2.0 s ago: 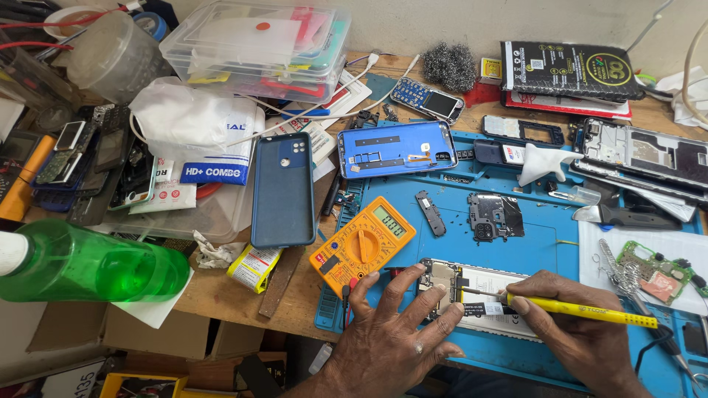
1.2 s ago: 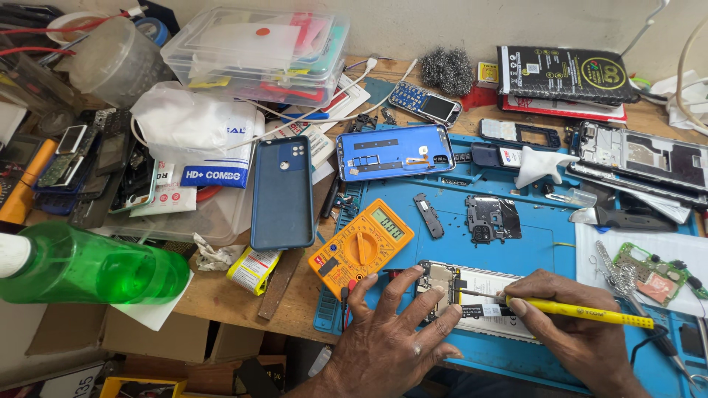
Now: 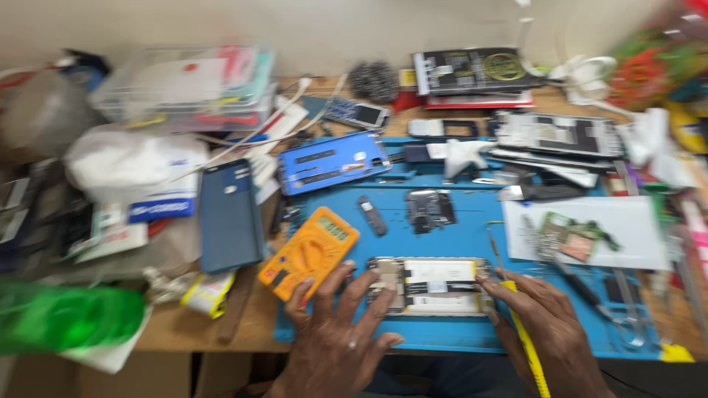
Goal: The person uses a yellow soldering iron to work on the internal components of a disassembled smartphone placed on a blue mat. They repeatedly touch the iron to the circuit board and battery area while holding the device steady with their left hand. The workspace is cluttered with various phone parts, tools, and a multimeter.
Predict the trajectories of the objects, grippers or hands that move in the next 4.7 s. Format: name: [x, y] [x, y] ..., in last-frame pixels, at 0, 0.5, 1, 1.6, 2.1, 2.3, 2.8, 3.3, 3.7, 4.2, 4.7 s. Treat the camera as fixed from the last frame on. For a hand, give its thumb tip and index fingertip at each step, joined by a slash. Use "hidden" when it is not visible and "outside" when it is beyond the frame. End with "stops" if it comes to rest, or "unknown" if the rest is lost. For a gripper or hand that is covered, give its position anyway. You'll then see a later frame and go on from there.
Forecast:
yellow soldering iron: [523, 335] [481, 329] [481, 328] [467, 339] [437, 335] [438, 334] [442, 330] [515, 314] [510, 300] [508, 300] [498, 301]
left hand: [396, 340]/[387, 292] [396, 345]/[388, 300] [375, 300]/[388, 287] [381, 293]/[382, 285] [375, 294]/[391, 269] [372, 303]/[393, 274] [371, 315]/[390, 279] [380, 319]/[392, 285] stops
right hand: [492, 317]/[492, 283] [456, 329]/[455, 287] [453, 332]/[457, 286] [435, 343]/[441, 294] [409, 343]/[419, 290] [406, 343]/[420, 289] [411, 346]/[423, 293] [493, 324]/[485, 273] [474, 292]/[469, 270] [467, 296]/[464, 282] [461, 298]/[458, 284]

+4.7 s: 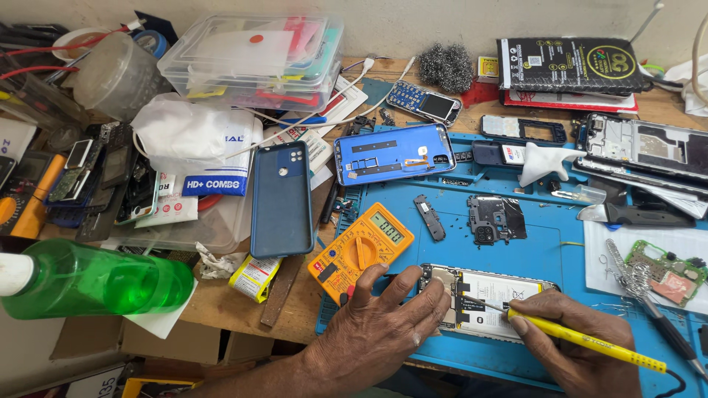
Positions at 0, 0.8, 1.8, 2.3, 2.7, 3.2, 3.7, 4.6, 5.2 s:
yellow soldering iron: [566, 334] [567, 336] [569, 333] [566, 333] [569, 331] [564, 333] [559, 333] [505, 340] [506, 344]
left hand: [428, 331]/[443, 296] [426, 333]/[441, 300] [426, 333]/[441, 296] [422, 329]/[442, 297] [428, 333]/[442, 300] [422, 329]/[441, 300] [421, 330]/[440, 302] [422, 335]/[439, 295] [464, 385]/[447, 311]
right hand: [520, 322]/[517, 305] [520, 323]/[515, 305] [521, 321]/[516, 305] [519, 323]/[514, 307] [520, 321]/[515, 306] [517, 323]/[512, 306] [516, 323]/[511, 305] [488, 345]/[476, 310] [485, 342]/[474, 312]

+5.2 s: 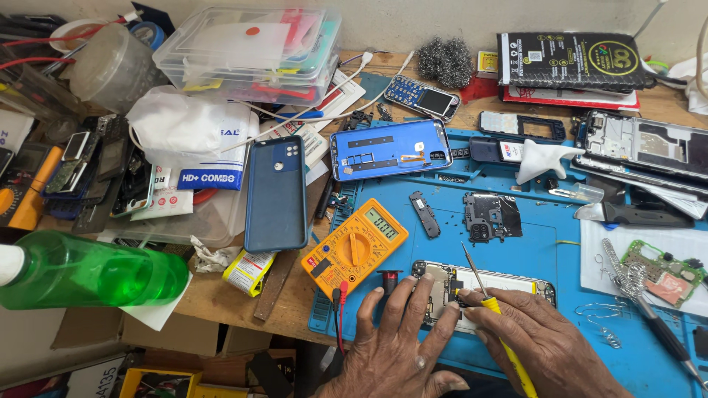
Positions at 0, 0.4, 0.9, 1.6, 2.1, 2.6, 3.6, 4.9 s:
yellow soldering iron: [506, 339] [498, 338] [498, 340] [498, 342] [568, 322] [490, 337] [582, 314] [550, 303]
left hand: [463, 380]/[447, 306] [439, 368]/[434, 303] [435, 345]/[437, 292] [422, 335]/[436, 289] [432, 339]/[440, 294] [426, 340]/[437, 296] [425, 334]/[434, 300] [424, 331]/[429, 297]
right hand: [485, 338]/[473, 307] [487, 339]/[471, 307] [489, 339]/[474, 309] [488, 340]/[474, 311] [535, 314]/[524, 278] [480, 339]/[467, 306] [531, 311]/[522, 289] [510, 307]/[500, 290]

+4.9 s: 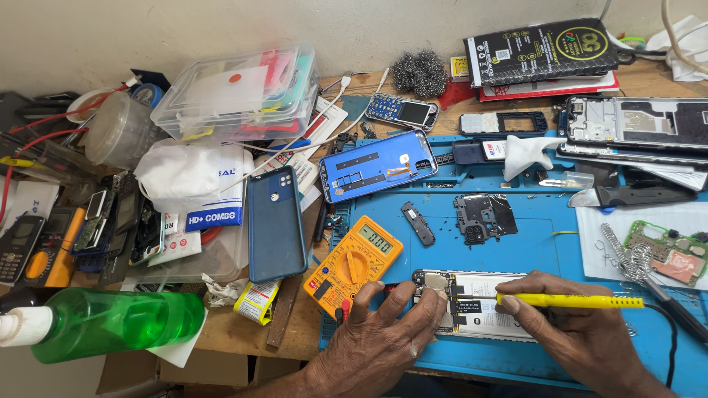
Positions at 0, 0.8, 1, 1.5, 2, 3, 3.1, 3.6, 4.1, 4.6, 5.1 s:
yellow soldering iron: [553, 301] [550, 298] [551, 297] [548, 300] [549, 302] [547, 308] [545, 311] [547, 306] [543, 306] [550, 301] [588, 334]
left hand: [426, 343]/[427, 308] [419, 340]/[430, 304] [418, 338]/[432, 300] [414, 335]/[433, 300] [411, 329]/[433, 300] [404, 326]/[436, 302] [404, 327]/[435, 303] [403, 328]/[434, 304] [400, 329]/[436, 304] [403, 327]/[434, 304] [400, 321]/[434, 296]
right hand: [513, 309]/[501, 293] [506, 308]/[502, 291] [510, 309]/[501, 291] [505, 310]/[497, 292] [508, 311]/[500, 293] [502, 311]/[495, 301] [503, 314]/[496, 305] [505, 312]/[494, 301] [501, 312]/[492, 302] [506, 307]/[497, 297] [544, 325]/[534, 289]

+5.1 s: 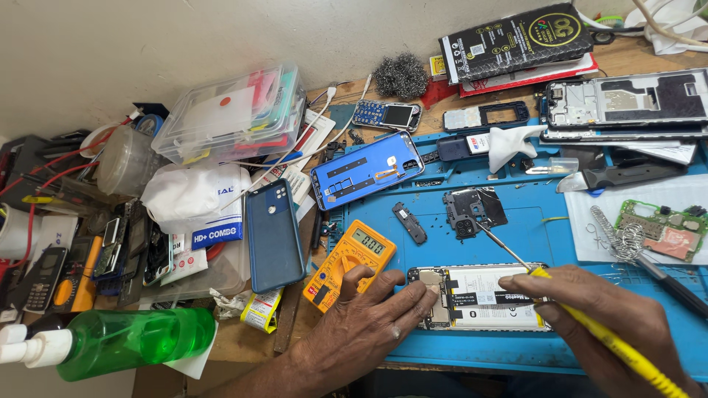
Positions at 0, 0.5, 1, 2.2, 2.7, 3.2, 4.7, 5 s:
yellow soldering iron: [581, 317] [512, 335] [538, 318] outside outside [503, 352] [543, 313] [558, 315]
opened smartphone with exposed battery: [478, 296] [473, 295] [476, 314] [446, 366] [461, 357] [434, 373] [460, 326] [464, 324]
small black spool of red wire: hidden hidden [378, 302] [378, 302] [380, 283] [383, 278] stops
left hand: [397, 321]/[428, 294] [396, 328]/[421, 289] outside/[426, 355] [418, 357]/[433, 315] [426, 346]/[442, 315] [393, 395]/[406, 373] [465, 391]/[478, 330] [472, 384]/[480, 327]
right hand: [538, 312]/[523, 277] [492, 344]/[477, 292] [512, 359]/[491, 279] [556, 396]/[574, 340] [538, 383]/[548, 327] [471, 353]/[460, 291] [492, 321]/[513, 258] [505, 315]/[533, 252]

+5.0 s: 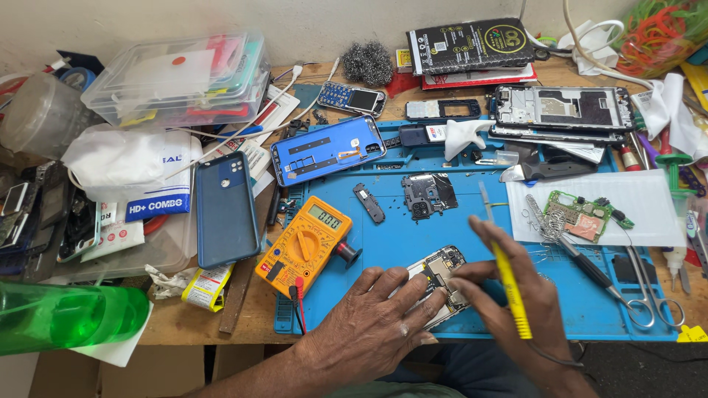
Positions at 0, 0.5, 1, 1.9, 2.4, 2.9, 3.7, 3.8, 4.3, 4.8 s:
yellow soldering iron: [508, 280] [568, 321] [482, 282] [522, 280] [560, 336] [558, 336] [549, 333] stops
right hand: [462, 283]/[492, 224] [550, 313]/[549, 288] [449, 286]/[449, 254] [485, 275]/[485, 242] [522, 320]/[525, 296] [513, 315]/[510, 303] [507, 316]/[504, 303] stops

